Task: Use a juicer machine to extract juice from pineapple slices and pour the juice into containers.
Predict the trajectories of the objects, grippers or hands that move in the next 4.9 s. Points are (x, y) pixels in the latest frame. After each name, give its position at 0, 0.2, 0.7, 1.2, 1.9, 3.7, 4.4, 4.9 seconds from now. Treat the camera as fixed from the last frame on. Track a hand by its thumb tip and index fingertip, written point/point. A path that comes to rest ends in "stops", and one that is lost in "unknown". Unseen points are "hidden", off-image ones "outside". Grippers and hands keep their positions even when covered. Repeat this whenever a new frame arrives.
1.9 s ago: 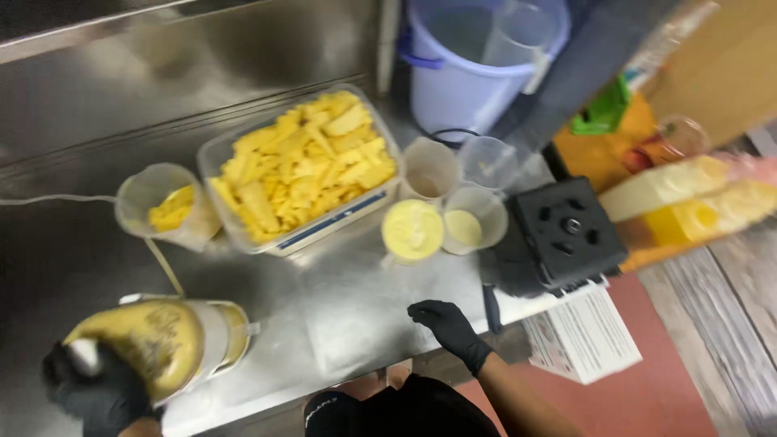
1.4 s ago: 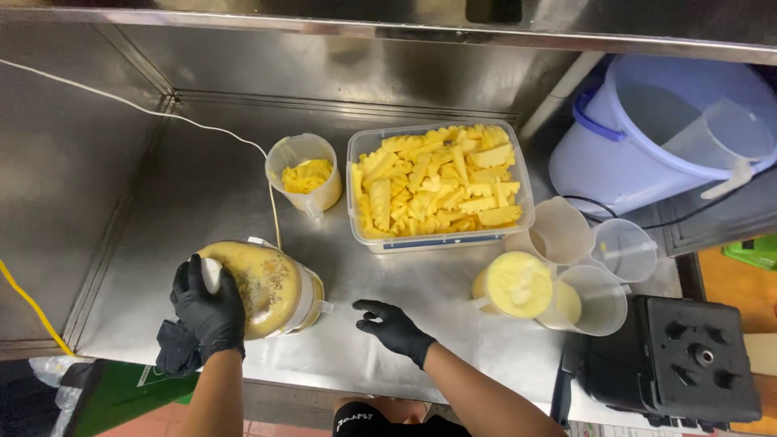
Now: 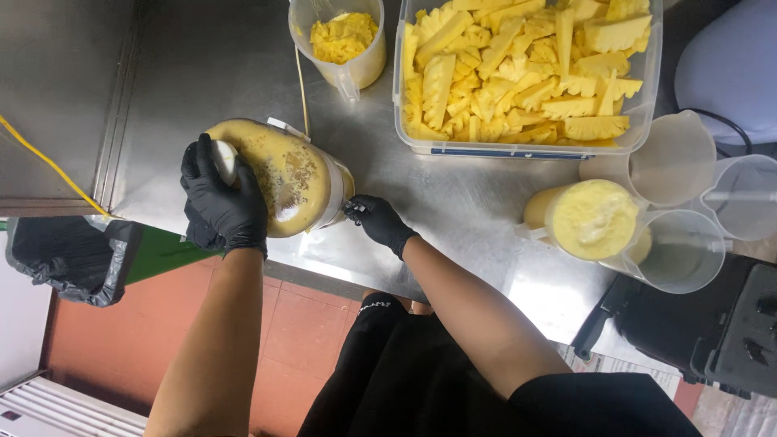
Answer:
clear juicer collection cup with handle: (344, 192) (342, 190) (344, 193) (344, 190) (354, 212) (689, 239) (719, 258) (735, 282)
right hand: (346, 212)/(346, 210) (346, 212)/(344, 209) (346, 213)/(347, 212) (349, 215)/(351, 217) (382, 234)/(380, 237) (750, 326)/(748, 327) (761, 336)/(754, 343) (750, 346)/(748, 337)

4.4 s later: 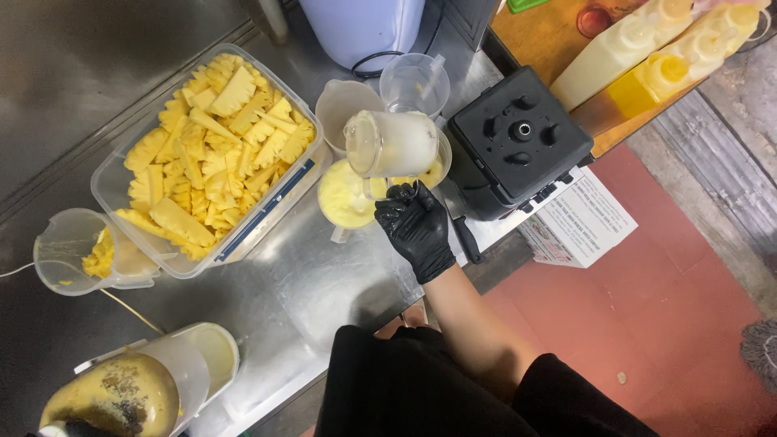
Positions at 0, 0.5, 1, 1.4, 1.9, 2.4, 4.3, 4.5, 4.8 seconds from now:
clear juicer collection cup with handle: (392, 144) (413, 147) (415, 141) (415, 140) (416, 143) (429, 135) (432, 135) (433, 129) (439, 124)
translucent plastic pitcher of foamy juice: (347, 195) (347, 195) (358, 189) (355, 199) (347, 198) (355, 172) (350, 161) (351, 164) hidden
right hand: (419, 181)/(412, 194) (436, 186)/(430, 182) (442, 171)/(439, 152) (449, 165)/(438, 163) (449, 175)/(439, 175) (458, 171)/(450, 170) (465, 163)/(456, 172) (464, 160)/(456, 166) (470, 154)/(462, 155)

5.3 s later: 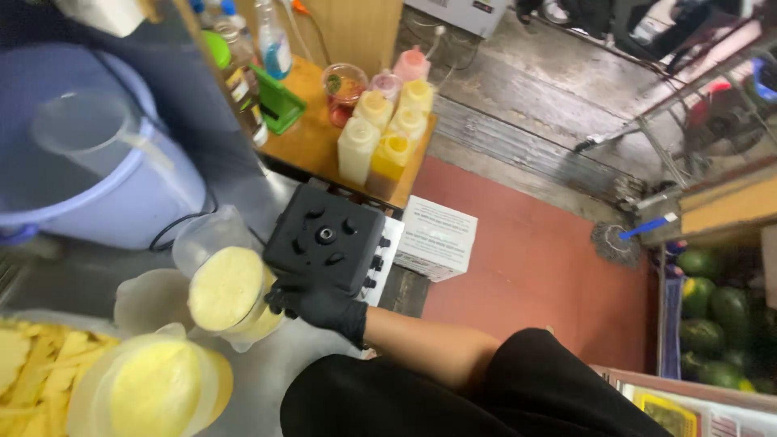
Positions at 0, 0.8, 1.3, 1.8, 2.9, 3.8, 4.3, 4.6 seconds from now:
clear juicer collection cup with handle: (233, 294) (155, 281) (79, 273) (88, 252) (226, 294) (237, 301) stops
translucent plastic pitcher of foamy juice: hidden (165, 364) (153, 356) (149, 349) (119, 404) stops
right hand: (276, 298)/(269, 300) (215, 305)/(219, 288) (183, 325)/(161, 318) (204, 311)/(167, 314) (267, 313)/(265, 312) (276, 319)/(276, 320) stops

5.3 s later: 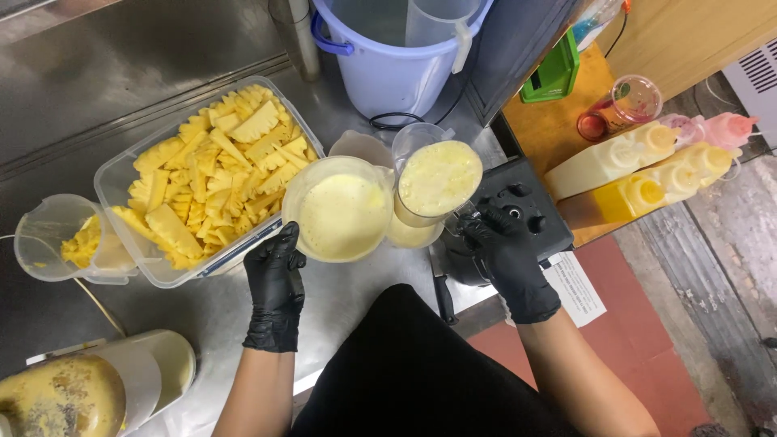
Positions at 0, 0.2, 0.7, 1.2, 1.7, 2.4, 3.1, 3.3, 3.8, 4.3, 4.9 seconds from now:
clear juicer collection cup with handle: (437, 183) (440, 170) (443, 127) (460, 86) (488, 86) (465, 171) (441, 193) (439, 194) (432, 197) stops
translucent plastic pitcher of foamy juice: (339, 210) (346, 205) (374, 192) (389, 181) (396, 179) (386, 190) (375, 195) (373, 197) (361, 201) (352, 204) (349, 204)
left hand: (293, 231)/(290, 232) (309, 227)/(308, 236) (348, 198)/(347, 225) (349, 195)/(352, 215) (351, 196)/(356, 212) (338, 189)/(329, 215) (333, 187)/(317, 217) (335, 187)/(314, 220) (333, 188)/(308, 226) (327, 189)/(304, 227) (325, 189)/(306, 221)
right hand: (469, 224)/(462, 214) (476, 215)/(470, 207) (475, 179)/(488, 174) (478, 187)/(477, 169) (499, 194)/(493, 178) (478, 215)/(477, 203) (463, 233)/(454, 220) (459, 232)/(452, 220) (453, 234)/(448, 224) (449, 231)/(445, 232) (447, 228)/(444, 231)

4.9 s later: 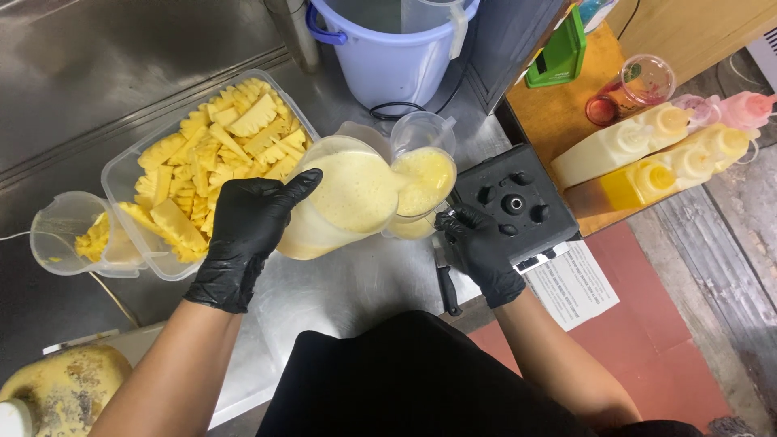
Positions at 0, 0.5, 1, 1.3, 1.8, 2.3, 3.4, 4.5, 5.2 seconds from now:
clear juicer collection cup with handle: (422, 186) (419, 186) (419, 183) (424, 170) (412, 131) (421, 124) (424, 138) (418, 167) (259, 278)
translucent plastic pitcher of foamy juice: (338, 197) (332, 198) (335, 193) (340, 185) (302, 235) (307, 248) (322, 245) (311, 226) (311, 226)
left hand: (313, 182)/(296, 215) (310, 182)/(291, 217) (298, 187)/(282, 215) (283, 202)/(280, 200) (256, 264)/(258, 260) (270, 276)/(272, 273) (300, 276)/(301, 274) (306, 278)/(303, 282) (234, 408)/(234, 404)
right hand: (443, 220)/(440, 223) (441, 221)/(438, 224) (441, 217)/(438, 216) (451, 210)/(446, 203) (438, 165)/(435, 162) (452, 157)/(448, 155) (451, 181)/(450, 173) (441, 209)/(441, 203) (295, 308)/(291, 301)

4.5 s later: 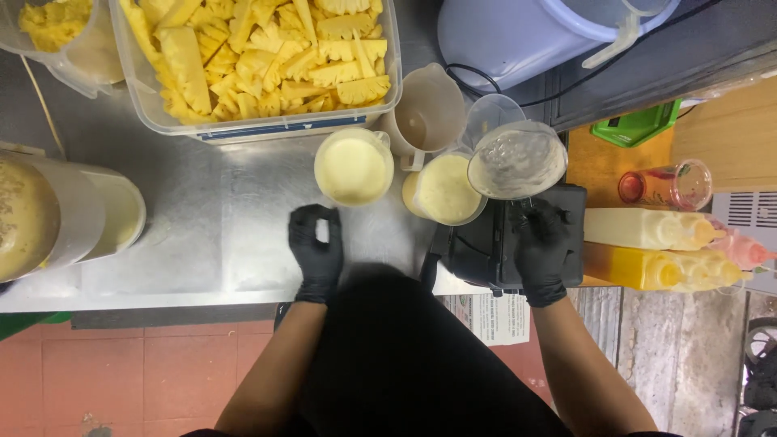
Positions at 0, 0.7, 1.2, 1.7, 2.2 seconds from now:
clear juicer collection cup with handle: (516, 161) (297, 186) (79, 211) hidden hidden
left hand: (334, 210)/(329, 213) (164, 304)/(165, 300) outside/(2, 345) outside outside
right hand: (512, 216)/(518, 211) (327, 243)/(324, 232) (112, 215)/(118, 221) (187, 233)/(185, 228) outside

